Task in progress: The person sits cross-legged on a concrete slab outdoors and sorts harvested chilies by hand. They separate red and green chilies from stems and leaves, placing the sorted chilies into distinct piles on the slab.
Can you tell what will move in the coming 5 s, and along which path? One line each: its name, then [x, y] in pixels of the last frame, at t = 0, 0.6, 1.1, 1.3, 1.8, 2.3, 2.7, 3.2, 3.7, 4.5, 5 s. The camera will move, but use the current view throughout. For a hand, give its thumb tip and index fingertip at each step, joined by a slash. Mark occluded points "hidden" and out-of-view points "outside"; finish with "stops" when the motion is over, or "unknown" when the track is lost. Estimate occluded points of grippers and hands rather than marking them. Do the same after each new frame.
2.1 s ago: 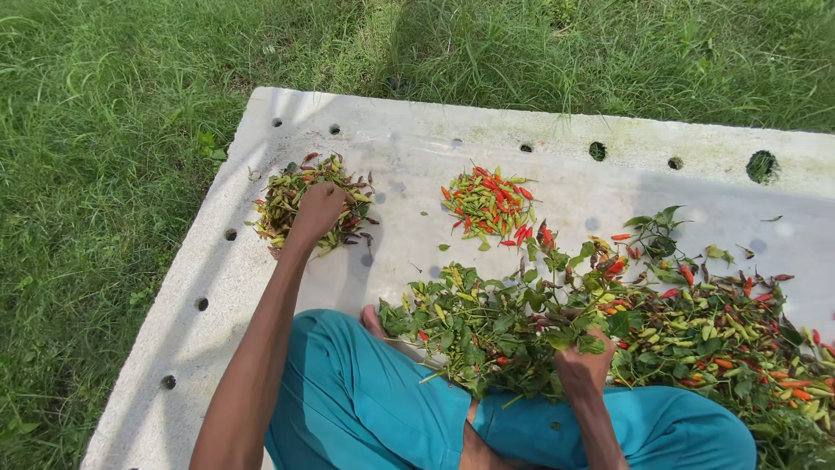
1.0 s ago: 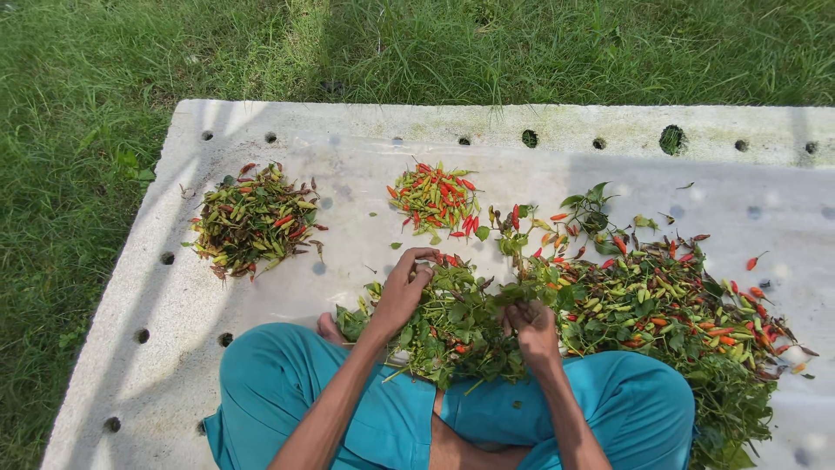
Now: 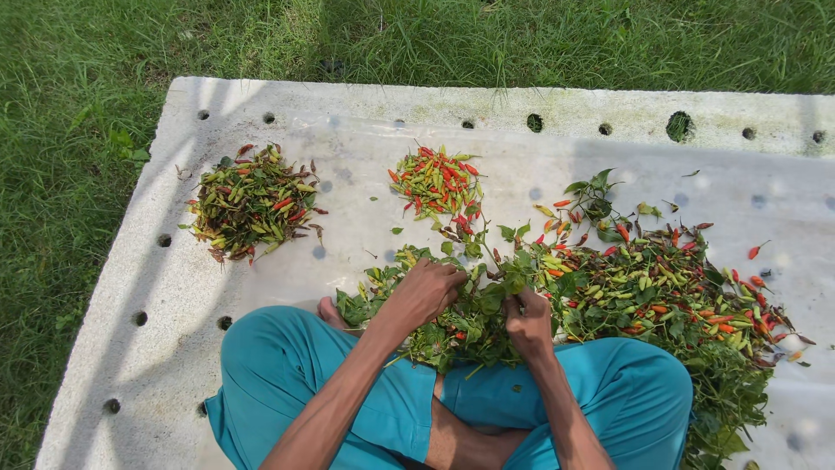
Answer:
leafy chili sprig: [498, 270] [500, 267] [502, 263] [497, 267] [499, 256] [465, 249] [425, 240] [508, 233] [483, 241] [477, 249] [477, 248]
left hand: [453, 284]/[459, 285] [458, 294]/[475, 297] [472, 305]/[465, 303] [471, 300]/[467, 305] [405, 235]/[417, 240] [422, 244]/[412, 252] [396, 277]/[393, 236] [384, 229]/[390, 220] [419, 233]/[426, 244] [426, 274]/[450, 280] [426, 263]/[446, 275]
right hand: [506, 297]/[503, 311] [502, 294]/[499, 310] [503, 291]/[500, 304] [503, 290]/[497, 299] [514, 287]/[522, 274] [494, 268]/[493, 279] [461, 252]/[448, 257] [519, 265]/[511, 252] [507, 264]/[497, 260] [508, 255]/[498, 255] [506, 252]/[497, 252]

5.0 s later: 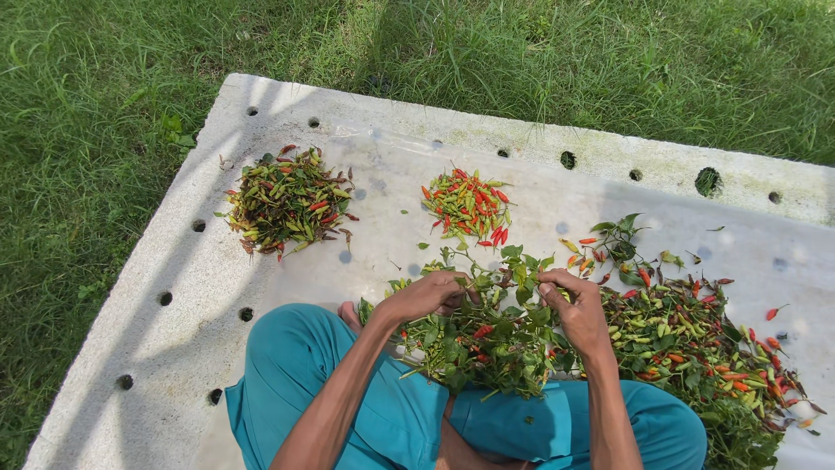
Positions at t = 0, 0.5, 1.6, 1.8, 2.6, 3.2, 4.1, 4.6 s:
leafy chili sprig: [511, 277] [514, 276] [503, 283] [499, 283] [483, 284] [480, 286] [466, 281] [474, 283]
left hand: [458, 284]/[476, 299] [459, 291]/[482, 289] [473, 282]/[466, 293] [465, 274]/[461, 285] [451, 269]/[455, 280] [440, 258]/[453, 268] [448, 264]/[471, 266] [456, 271]/[474, 270]
right hand: [542, 285]/[532, 283] [542, 287]/[532, 284] [535, 290]/[521, 286] [531, 291]/[518, 286] [516, 292]/[501, 288] [518, 291]/[502, 286] [487, 294]/[476, 290] [495, 291]/[482, 285]

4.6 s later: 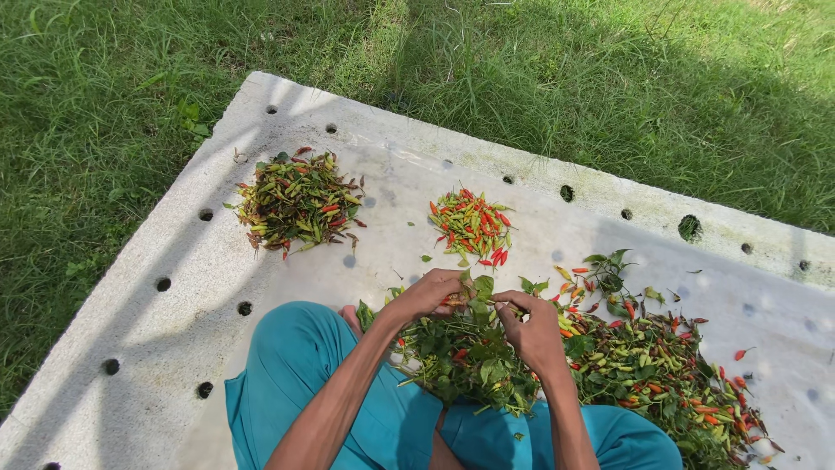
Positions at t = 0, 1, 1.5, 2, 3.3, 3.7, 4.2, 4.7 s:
leafy chili sprig: [480, 298] [482, 302] [522, 316] [530, 308] [500, 355] [526, 323] [539, 306] [517, 313]
plump red chili: hidden hidden [480, 335] [480, 335] [480, 335] [480, 335] [489, 307] [478, 305]
left hand: [461, 285]/[479, 286] [470, 301]/[450, 312] [387, 192]/[396, 199] [343, 177]/[352, 169] [490, 322]/[492, 333] [474, 290]/[491, 284] [490, 296]/[498, 292] [483, 331]/[482, 321]
right hand: [502, 306]/[490, 299] [505, 308]/[491, 303] [544, 326]/[540, 318] [544, 326]/[544, 315] [497, 327]/[488, 325] [532, 338]/[529, 327] [542, 328]/[536, 328] [530, 331]/[523, 330]

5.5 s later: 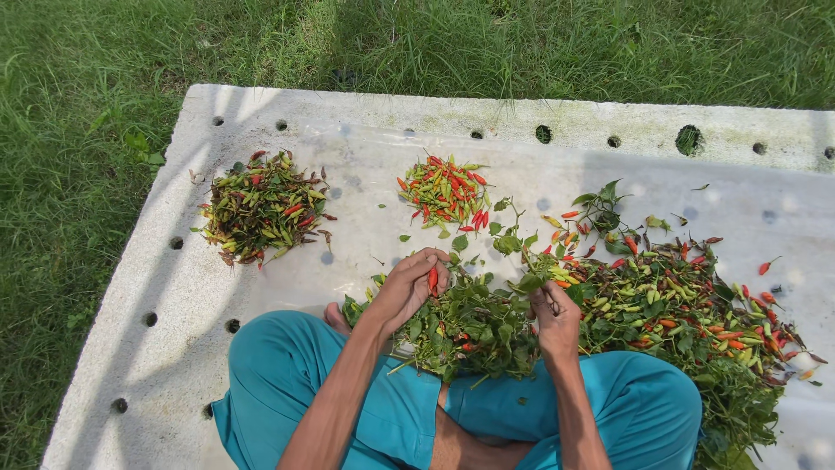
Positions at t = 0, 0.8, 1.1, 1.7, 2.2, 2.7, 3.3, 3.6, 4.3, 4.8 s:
leafy chili sprig: [527, 260] [521, 259] [515, 265] [516, 266] [537, 273] [498, 285] [494, 287] [493, 288] [512, 278] [527, 283]
plump red chili: [433, 279] [442, 290] [435, 288] [422, 284] [412, 281] hidden hidden hidden hidden [240, 203]
left hand: [434, 256]/[450, 254] [474, 289]/[477, 284] [486, 316]/[483, 317] [480, 327]/[491, 325] [424, 261]/[436, 252] [464, 291]/[477, 292] [469, 288]/[475, 296] [455, 286]/[469, 291] [246, 177]/[248, 173] [427, 253]/[431, 252]
right hand: [535, 287]/[526, 291] [529, 284]/[521, 286] [521, 286]/[514, 294] [522, 288]/[515, 292] [542, 285]/[534, 279] [517, 298]/[519, 309] [511, 307]/[520, 310] [524, 303]/[521, 313] [525, 287]/[520, 287] [527, 306]/[517, 298]

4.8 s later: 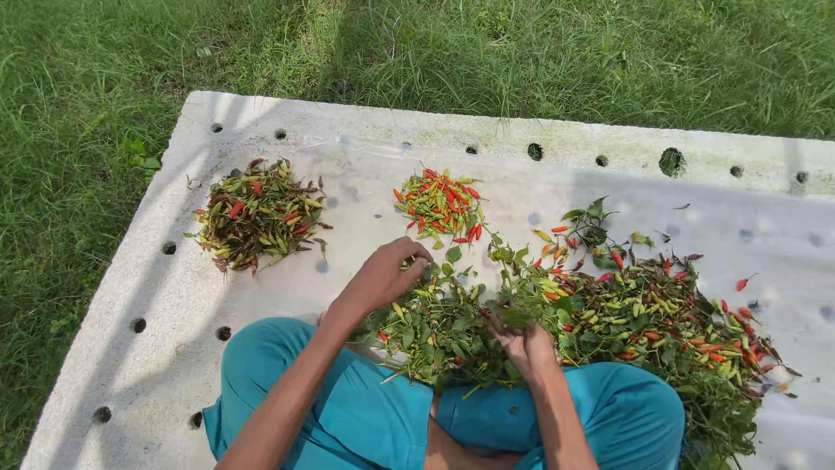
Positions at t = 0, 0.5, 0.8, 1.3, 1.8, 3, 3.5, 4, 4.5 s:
leafy chili sprig: [519, 292] [612, 322] [732, 417] [729, 419] stops
leafy branch with green chilies: hidden hidden [472, 325] [466, 308] [456, 299] [475, 315] [465, 308] [466, 301] [456, 280]
left hand: [423, 262]/[428, 261] [454, 313]/[460, 307] [461, 311]/[462, 299] [457, 284]/[455, 291] [451, 290]/[447, 283] [440, 303]/[455, 317] [446, 316]/[449, 309] [421, 278]/[422, 285] [388, 249]/[404, 252]
right hand: [518, 315]/[509, 308] [624, 333]/[619, 322] [758, 437]/[758, 434] [692, 360]/[684, 348] [471, 296]/[473, 294] [544, 300]/[529, 322] [502, 312]/[494, 312] [546, 320]/[515, 314] [499, 326]/[492, 344]

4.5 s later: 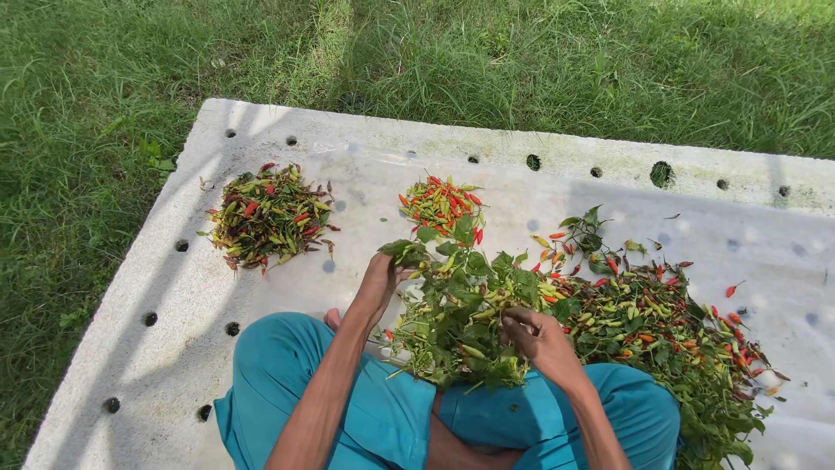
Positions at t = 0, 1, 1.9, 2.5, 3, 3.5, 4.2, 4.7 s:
leafy branch with green chilies: [463, 277] [466, 288] [462, 303] [469, 294] [471, 289] [470, 289] [472, 287] [479, 283]
left hand: [398, 247]/[413, 251] [441, 270]/[444, 258] [423, 284]/[434, 278] [414, 258]/[423, 249] [413, 266]/[425, 277] [439, 279]/[430, 286] [433, 284]/[440, 268] [437, 280]/[439, 283]
right hand: [504, 320]/[497, 339] [508, 331]/[497, 314] [504, 324]/[490, 321] [509, 323]/[502, 328] [512, 321]/[506, 314] [508, 324]/[500, 318] [505, 321]/[498, 319] [508, 319]/[503, 314]

